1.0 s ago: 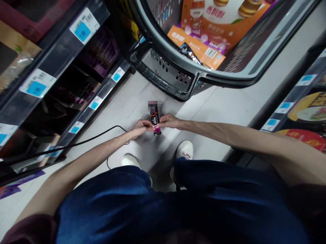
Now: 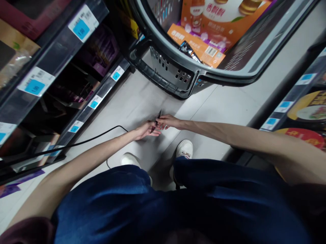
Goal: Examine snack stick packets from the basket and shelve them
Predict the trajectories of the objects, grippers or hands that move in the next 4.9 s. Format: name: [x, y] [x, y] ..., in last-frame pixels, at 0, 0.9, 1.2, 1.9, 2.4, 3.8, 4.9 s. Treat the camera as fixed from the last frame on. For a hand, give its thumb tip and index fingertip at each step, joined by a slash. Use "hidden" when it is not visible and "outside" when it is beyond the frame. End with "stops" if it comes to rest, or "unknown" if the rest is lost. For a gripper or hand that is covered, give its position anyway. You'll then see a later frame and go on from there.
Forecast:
black and magenta snack stick packet: [156, 122] [158, 122] [159, 125] [156, 122] [155, 124] [155, 115] [155, 117]
left hand: [157, 125]/[158, 126] [161, 127]/[162, 131] [160, 125]/[160, 126] [157, 126]/[156, 121] [156, 128]/[156, 124] [146, 115]/[145, 112] [147, 114]/[146, 113]
right hand: [154, 120]/[157, 125] [156, 119]/[161, 116] [156, 123]/[159, 119] [159, 126]/[159, 120] [156, 126]/[158, 122] [165, 119]/[164, 115] [164, 121]/[164, 116]

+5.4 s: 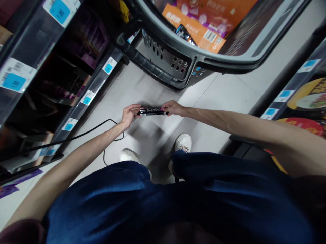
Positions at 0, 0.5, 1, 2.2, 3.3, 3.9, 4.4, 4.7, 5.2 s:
left hand: [140, 109]/[141, 107] [139, 110]/[141, 107] [139, 111]/[142, 107] [146, 116]/[144, 110] [144, 114]/[144, 109] [142, 111]/[144, 114] [145, 114]/[145, 117] [146, 115]/[145, 116] [147, 120]/[148, 112]
right hand: [159, 111]/[160, 111] [160, 110]/[160, 110] [161, 112]/[160, 110] [164, 114]/[160, 107] [161, 113]/[159, 109] [159, 104]/[161, 110] [159, 104]/[162, 112] [157, 104]/[162, 113] [155, 104]/[157, 112]

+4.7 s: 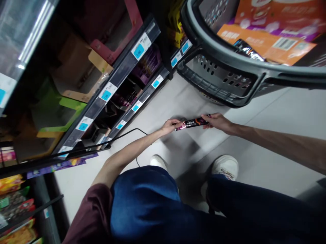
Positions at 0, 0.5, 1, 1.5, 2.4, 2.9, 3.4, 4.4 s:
black and magenta snack stick packet: [192, 123] [191, 124] [172, 106] [126, 98] [128, 96] hidden hidden hidden
left hand: [184, 124]/[183, 125] [184, 130]/[187, 121] [169, 111]/[168, 107] [125, 102]/[123, 99] [126, 95]/[125, 91] unknown
right hand: [199, 115]/[202, 125] [197, 115]/[197, 124] [198, 116]/[197, 127] [197, 119]/[198, 128] [199, 116]/[199, 127] [198, 117]/[197, 127] [194, 125]/[197, 132] unknown

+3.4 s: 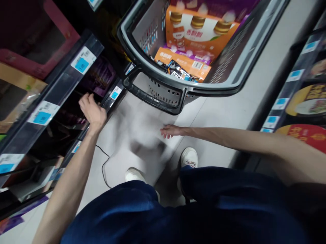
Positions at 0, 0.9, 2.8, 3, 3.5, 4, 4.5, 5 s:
black and blue snack stick packet: hidden hidden [153, 141] [145, 126] [153, 130] stops

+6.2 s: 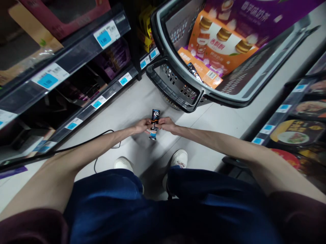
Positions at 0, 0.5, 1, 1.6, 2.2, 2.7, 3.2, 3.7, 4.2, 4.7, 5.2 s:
left hand: [156, 126]/[153, 125] [155, 127]/[152, 127] [156, 129]/[155, 127] [155, 125]/[152, 127] [156, 124]/[153, 127] [155, 132]/[153, 126] [157, 131]/[153, 124] [153, 131]/[153, 124] [155, 131]/[156, 129] [153, 131]/[156, 129] [152, 132]/[156, 128]

